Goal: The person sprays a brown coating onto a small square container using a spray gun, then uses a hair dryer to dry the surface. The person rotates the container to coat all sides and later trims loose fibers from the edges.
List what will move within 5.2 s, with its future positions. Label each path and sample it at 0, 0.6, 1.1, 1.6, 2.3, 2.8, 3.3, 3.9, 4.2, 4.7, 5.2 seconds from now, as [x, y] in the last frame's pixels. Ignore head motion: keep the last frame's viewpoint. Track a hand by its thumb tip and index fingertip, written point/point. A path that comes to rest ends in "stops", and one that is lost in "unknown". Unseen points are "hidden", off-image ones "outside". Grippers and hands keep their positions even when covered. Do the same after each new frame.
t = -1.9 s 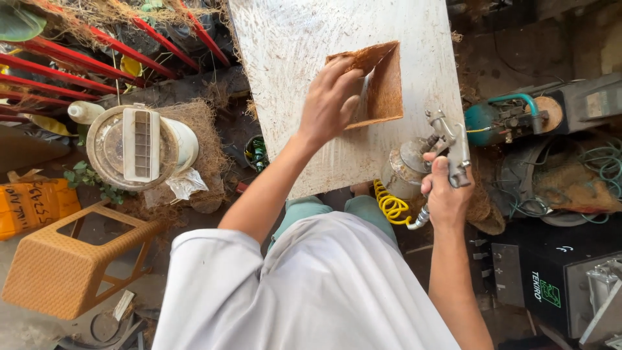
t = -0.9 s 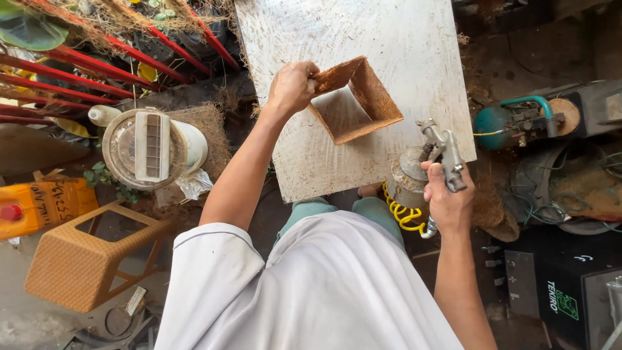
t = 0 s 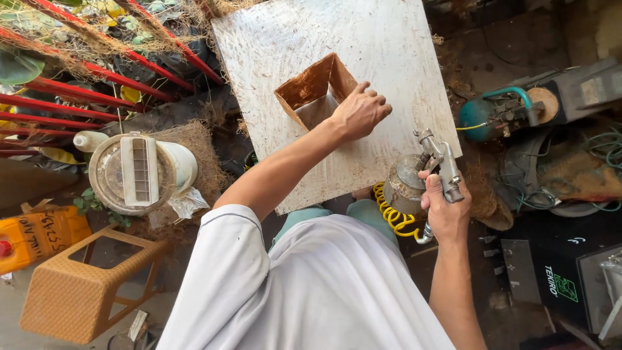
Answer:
square brown fiber container: [319, 94] [335, 103] [331, 94] [344, 102] stops
metal spray gun with yellow hose: [422, 173] [408, 166] [409, 168] [404, 165] [371, 164] [366, 167] [372, 167] [490, 171] [567, 124] outside outside
left hand: [379, 114]/[382, 115] [351, 63]/[347, 40] [285, 117]/[290, 99] [305, 132]/[303, 117] [307, 139]/[301, 115] [308, 137]/[302, 114] [308, 138]/[300, 115] [320, 189]/[324, 184] [395, 174]/[386, 187] [461, 137]/[457, 153] [455, 106]/[451, 132]
right hand: [430, 170]/[420, 174] [413, 167]/[406, 169] [414, 167]/[404, 171] [409, 162]/[401, 168] [378, 150]/[378, 161] [373, 151]/[375, 163] [380, 156]/[381, 163] [502, 182]/[506, 171] [601, 130]/[604, 120] outside outside

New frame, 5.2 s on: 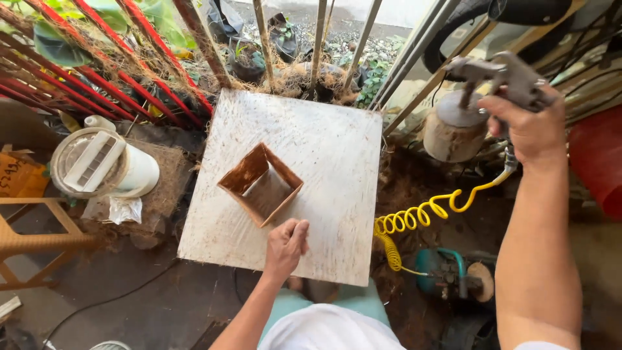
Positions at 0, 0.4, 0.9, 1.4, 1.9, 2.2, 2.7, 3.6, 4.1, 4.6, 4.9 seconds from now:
metal spray gun with yellow hose: [476, 102] [420, 192] [430, 9] outside [385, 4] stops
black hair dryer: hidden outside outside outside outside outside outside [374, 165] [325, 167] [303, 163] [291, 161]
left hand: [306, 222]/[300, 243] [318, 223]/[327, 235] [393, 167]/[389, 161] [359, 219]/[355, 213] [371, 208]/[369, 202] [392, 199]/[390, 194] [403, 196]/[398, 190] [381, 220]/[379, 216] [337, 228]/[319, 208] [336, 240]/[316, 205] [282, 226]/[259, 209]
right hand: [481, 99]/[495, 76] [432, 172]/[421, 161] outside outside outside outside outside [365, 203]/[352, 200] [327, 226]/[327, 208] [331, 203]/[330, 185] [332, 185]/[325, 175]

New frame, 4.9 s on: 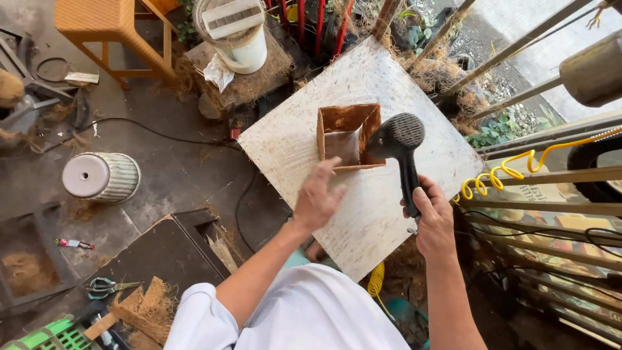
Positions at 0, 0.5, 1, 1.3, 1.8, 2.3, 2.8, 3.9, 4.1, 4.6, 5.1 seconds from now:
black hair dryer: [400, 144] [396, 141] [382, 133] [382, 130] [375, 129] [368, 137] [374, 133] [385, 113] [386, 115] [378, 124] [367, 119]
left hand: [346, 188]/[341, 159] [329, 154]/[311, 136] [315, 121]/[312, 113] [319, 116]/[319, 109] [320, 120]/[316, 111] [317, 154]/[313, 161] [321, 148]/[321, 158] [318, 136]/[312, 135] [320, 136]/[313, 133] [320, 140]/[315, 136] [320, 139]/[318, 133]
right hand: [417, 190]/[415, 179] [415, 183]/[409, 175] [386, 178]/[379, 170] [381, 175]/[375, 167] [382, 175]/[376, 169] [384, 177]/[378, 174] [388, 175]/[388, 171] [393, 160]/[395, 151] [392, 162]/[394, 152] [387, 171]/[387, 161] [378, 168]/[373, 160]

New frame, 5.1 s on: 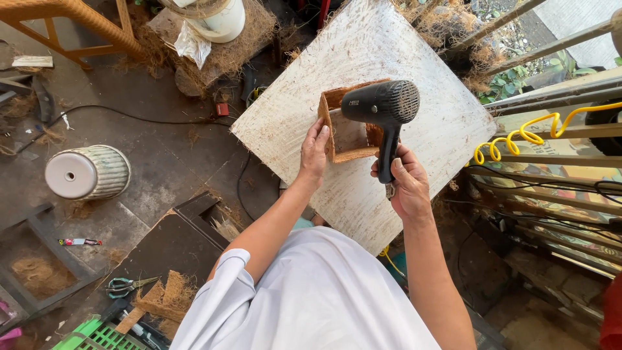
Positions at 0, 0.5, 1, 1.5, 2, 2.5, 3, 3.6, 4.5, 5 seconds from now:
black hair dryer: [385, 110] [385, 125] [386, 125] [390, 126] [408, 104] [404, 111] [386, 128] [375, 137] [397, 104] [403, 100]
left hand: [326, 127]/[322, 117] [326, 129]/[319, 122] [326, 135]/[322, 132] [327, 138]/[322, 134] [325, 139]/[320, 135] [323, 138]/[319, 134] [324, 137]/[320, 133] [327, 137]/[324, 133] stops
right hand: [397, 161]/[389, 149] [407, 169]/[397, 161] [405, 172]/[402, 163] [409, 170]/[408, 159] [416, 155]/[416, 141] [414, 159]/[413, 147] [404, 173]/[399, 163] [401, 178]/[391, 171] [408, 157]/[399, 146] [413, 155]/[406, 144]

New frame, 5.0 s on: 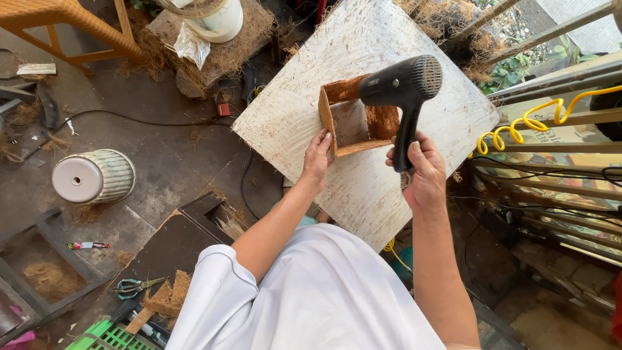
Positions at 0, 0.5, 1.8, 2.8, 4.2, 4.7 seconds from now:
black hair dryer: [403, 89] [410, 124] [398, 105] outside hidden hidden
left hand: [330, 134]/[326, 129] [328, 134]/[324, 129] [313, 125]/[312, 122] [517, 175]/[535, 143] [508, 198]/[509, 167] [303, 123]/[311, 123]
right hand: [415, 144]/[408, 133] [430, 173]/[428, 161] [406, 157]/[404, 144] outside unknown

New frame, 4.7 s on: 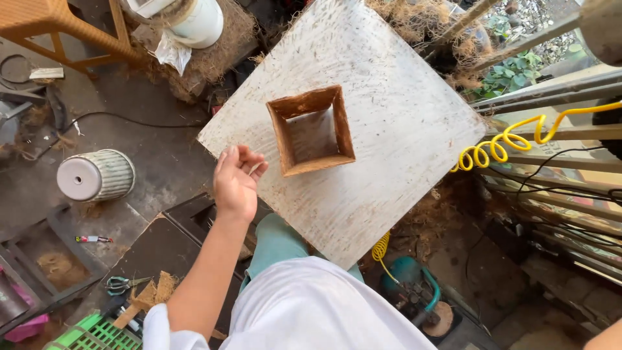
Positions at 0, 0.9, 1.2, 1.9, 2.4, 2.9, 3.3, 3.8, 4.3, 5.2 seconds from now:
square brown fiber container: [312, 130] [316, 139] [318, 140] [325, 145] [322, 143] [326, 145] [304, 127] [325, 143] [321, 137] [311, 134]
left hand: [238, 150]/[248, 150] [265, 116]/[271, 117] [266, 114]/[273, 117] [266, 110]/[276, 119] [266, 109]/[274, 118] [268, 115]/[276, 120] [253, 107]/[262, 100] [273, 173]/[270, 156] [299, 189]/[281, 163] [285, 181]/[281, 181]

